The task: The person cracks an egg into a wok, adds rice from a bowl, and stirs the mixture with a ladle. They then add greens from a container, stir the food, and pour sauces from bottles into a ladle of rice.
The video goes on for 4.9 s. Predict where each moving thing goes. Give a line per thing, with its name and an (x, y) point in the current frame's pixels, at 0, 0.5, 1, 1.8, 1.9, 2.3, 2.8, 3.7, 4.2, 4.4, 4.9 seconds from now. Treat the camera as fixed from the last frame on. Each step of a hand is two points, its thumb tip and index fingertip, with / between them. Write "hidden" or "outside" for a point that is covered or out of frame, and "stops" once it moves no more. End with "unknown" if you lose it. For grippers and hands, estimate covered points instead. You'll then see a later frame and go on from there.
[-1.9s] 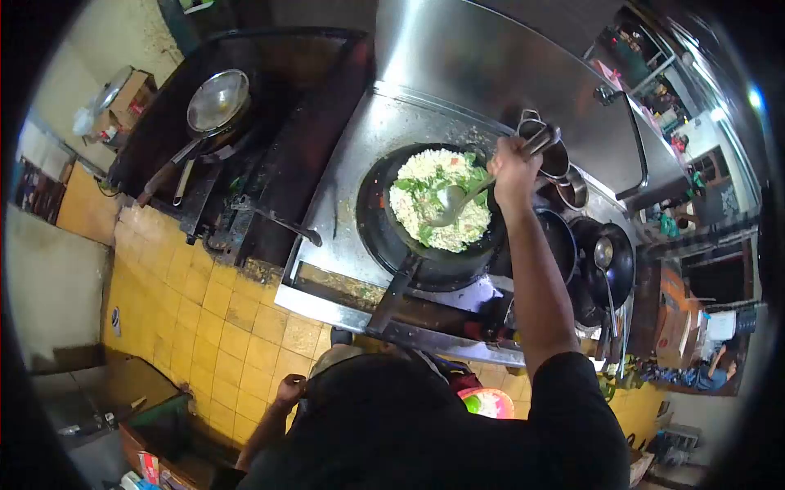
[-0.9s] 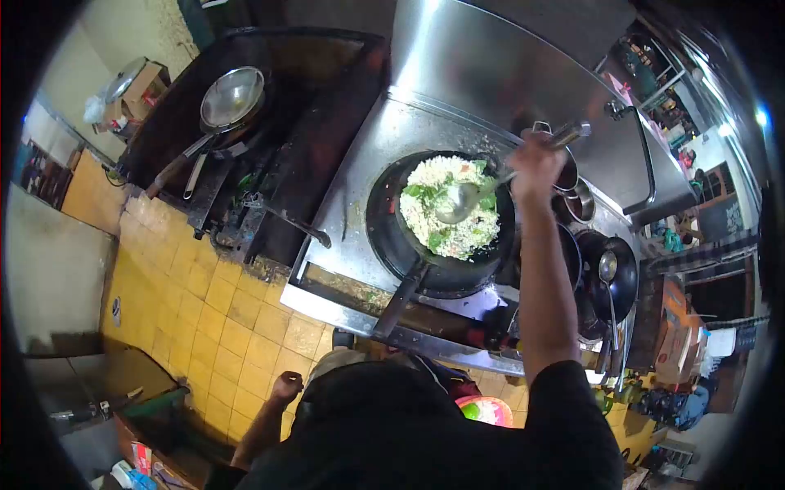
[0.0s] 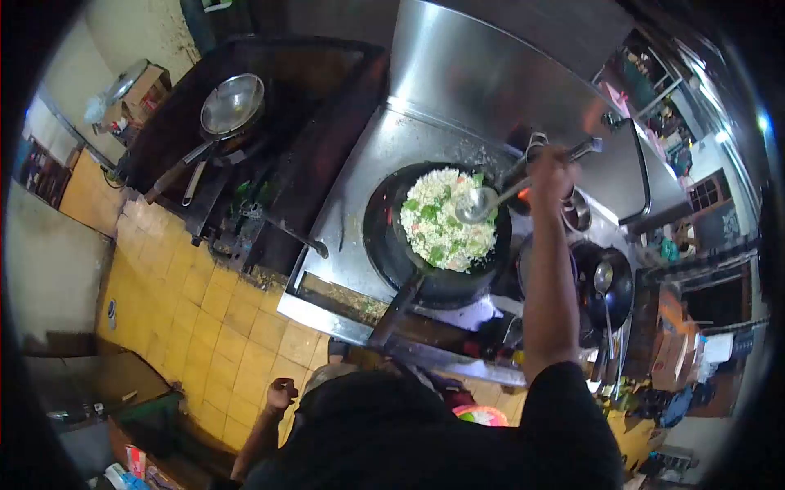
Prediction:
long steel ladle: (513, 190) (496, 181) (423, 288) (437, 329) (435, 335) (505, 288) (512, 215) (524, 221) (490, 198) (484, 209) (441, 319)
black long-handled wok with rice and greens: (446, 222) (446, 222) (444, 230) (458, 265) (455, 259) (459, 245) (455, 228) (455, 228) (455, 228) (455, 228) (464, 243)
left hand: (294, 379)/(294, 379) (297, 365)/(299, 366) (404, 316)/(411, 323) (379, 362)/(386, 355) (391, 340)/(398, 341) (393, 349)/(400, 339) (366, 340)/(374, 337) (307, 371)/(304, 368) (340, 329)/(341, 327) (364, 329)/(368, 330) (386, 315)/(392, 320)
right hand: (536, 137)/(537, 147) (521, 135)/(527, 146) (404, 351)/(409, 339) (405, 405)/(402, 393) (405, 415)/(402, 404) (500, 355)/(508, 335) (546, 178)/(550, 194) (545, 186)/(551, 195) (514, 152)/(521, 165) (506, 166)/(515, 178) (397, 383)/(391, 373)

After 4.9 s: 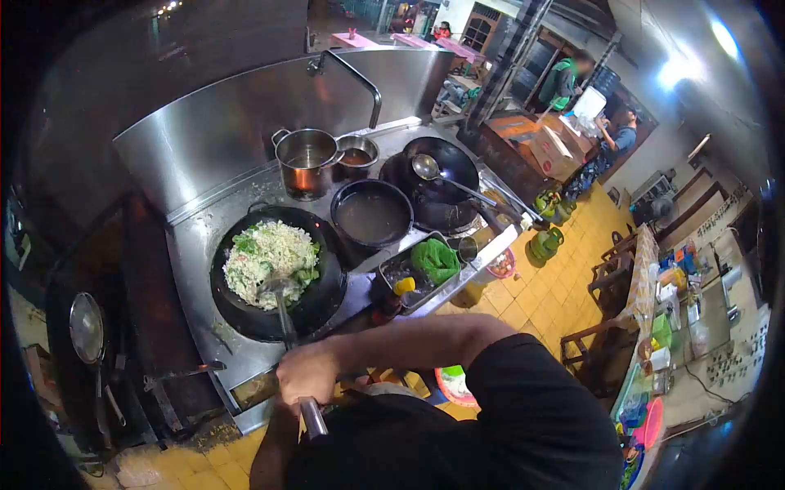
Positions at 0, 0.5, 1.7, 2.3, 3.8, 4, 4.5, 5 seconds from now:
long steel ladle: (288, 331) (281, 346) (277, 214) (293, 287) (311, 275) (307, 278) (303, 284) (345, 318)
black long-handled wok with rice and greens: (275, 266) (247, 296) (265, 265) (267, 263) (267, 263) (267, 263) (267, 263) (269, 275)
left hand: (289, 362)/(297, 361) (307, 370)/(311, 368) (299, 377)/(305, 371) (280, 418)/(283, 414) (287, 396)/(292, 395) (279, 381)/(287, 379) (304, 344)/(310, 344) (300, 359)/(302, 363)
right hand: (313, 397)/(303, 396) (336, 409)/(319, 403) (274, 180)/(284, 184) (311, 304)/(311, 297) (359, 310)/(350, 288) (359, 313)/(351, 292) (371, 321)/(351, 294) (441, 345)/(403, 326)

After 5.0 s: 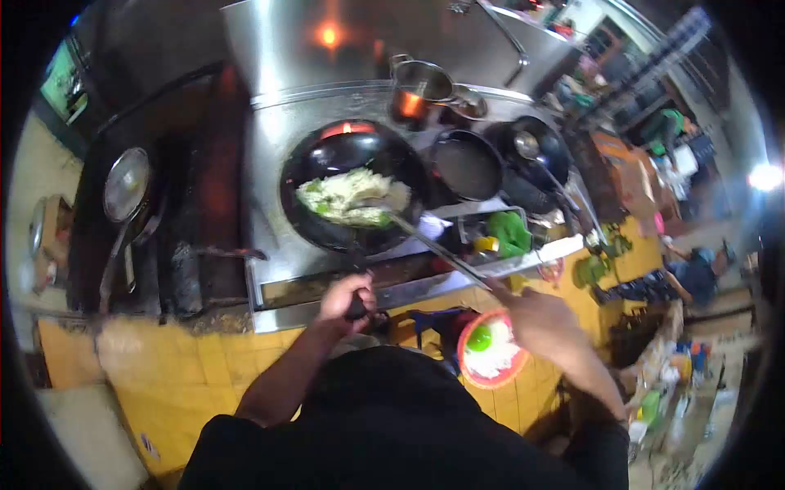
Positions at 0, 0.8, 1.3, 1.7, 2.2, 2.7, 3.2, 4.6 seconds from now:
long steel ladle: (439, 250) (444, 231) (421, 224) (419, 216) (415, 249) (454, 293) (536, 330) (622, 417)
left hand: (367, 277)/(367, 281) (354, 302)/(355, 299) (353, 289)/(358, 290) (350, 297)/(362, 301) (345, 304)/(362, 317) (376, 299)/(373, 315) (513, 360)/(512, 350) (623, 415)/(620, 413)
right hand: (519, 313)/(494, 280) (491, 314)/(486, 272) (429, 255)/(422, 250) (445, 271)/(435, 259) (431, 290)/(423, 273) (461, 349)/(450, 313) (513, 416)/(509, 398) (608, 457)/(607, 456)

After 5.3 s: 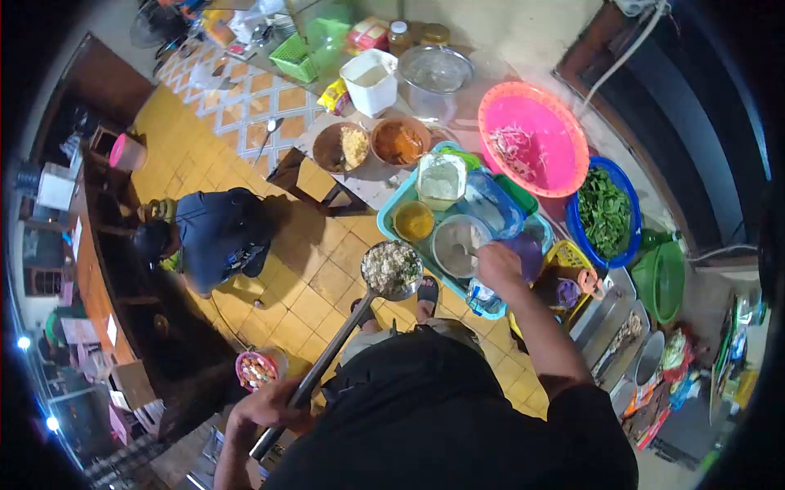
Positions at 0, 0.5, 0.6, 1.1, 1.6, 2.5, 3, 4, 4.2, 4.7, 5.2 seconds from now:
long steel ladle: (341, 337) (329, 327) (328, 326) (333, 329) (334, 334) (334, 335) (335, 330) (456, 303) (471, 304) (472, 310) (469, 315)
sauce bottle with purple cap: (564, 294) (564, 294) (564, 294) (564, 294) (564, 294) (564, 294) (564, 294) (596, 306) (591, 303) (580, 306) (579, 312)
left hand: (306, 414)/(311, 392) (282, 390)/(294, 376) (285, 389)/(297, 373) (292, 390)/(299, 372) (292, 398)/(302, 380) (293, 400)/(302, 381) (292, 395)/(301, 379) (394, 377)/(406, 350) (414, 372)/(430, 341) (416, 373)/(437, 342) (409, 374)/(433, 345)
right hand: (482, 259)/(480, 255) (479, 266)/(477, 262) (484, 268)/(482, 263) (478, 263)/(476, 258) (478, 267)/(474, 263) (468, 264)/(464, 261) (477, 265)/(478, 258) (598, 298)/(615, 290) (582, 292)/(599, 268) (563, 305)/(580, 274) (561, 314)/(581, 286)

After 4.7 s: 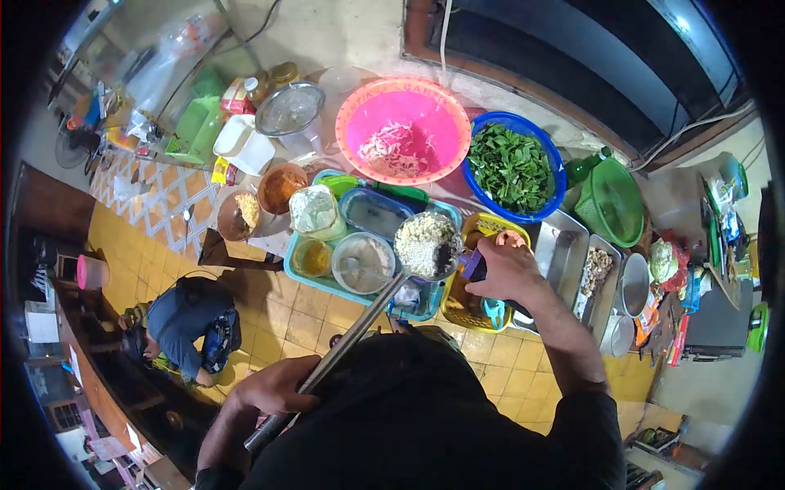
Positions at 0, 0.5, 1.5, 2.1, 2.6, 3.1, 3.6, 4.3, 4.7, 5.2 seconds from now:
long steel ladle: (356, 330) (357, 334) (359, 315) (343, 336) (332, 346) (339, 347) (357, 336) (378, 324) (376, 329) (384, 304)
sauce bottle with purple cap: (500, 278) (501, 285) (483, 283) stops
dark sauce bottle with peach cap: (508, 243) (508, 243) (505, 243) (492, 263) (483, 271) (497, 262) (514, 243) (524, 222) (515, 227) (506, 245)
left hand: (316, 401)/(335, 368) (314, 403)/(335, 371) (321, 393)/(330, 364) (306, 402)/(319, 372) (296, 408)/(310, 382) (304, 408)/(318, 382) (320, 404)/(333, 376) (341, 391)/(352, 364) (347, 388)/(359, 361) (333, 395)/(332, 375)
right hand: (474, 286)/(484, 247) (477, 296)/(490, 258) (486, 254)/(500, 230) (492, 292)/(496, 257) (490, 292)/(486, 259) (499, 288)/(496, 254) (513, 266)/(502, 239) (523, 240)/(513, 217) (518, 250)/(504, 216) (508, 257)/(517, 240)

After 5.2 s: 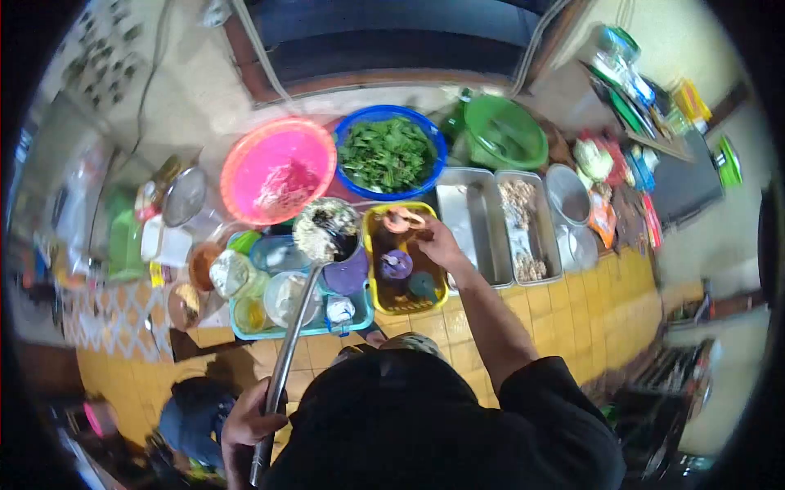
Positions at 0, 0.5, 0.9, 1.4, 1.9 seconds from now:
long steel ladle: (293, 328) (348, 319) (458, 293) (497, 302) (518, 327)
left hand: (286, 419)/(279, 403) (331, 439)/(325, 418) (477, 394)/(463, 381) (540, 380)/(524, 371) (560, 397)/(542, 391)
right hand: (411, 237)/(413, 218) (536, 295)/(534, 290) (523, 197)/(527, 181) (504, 201)/(507, 187) (508, 197)/(506, 190)

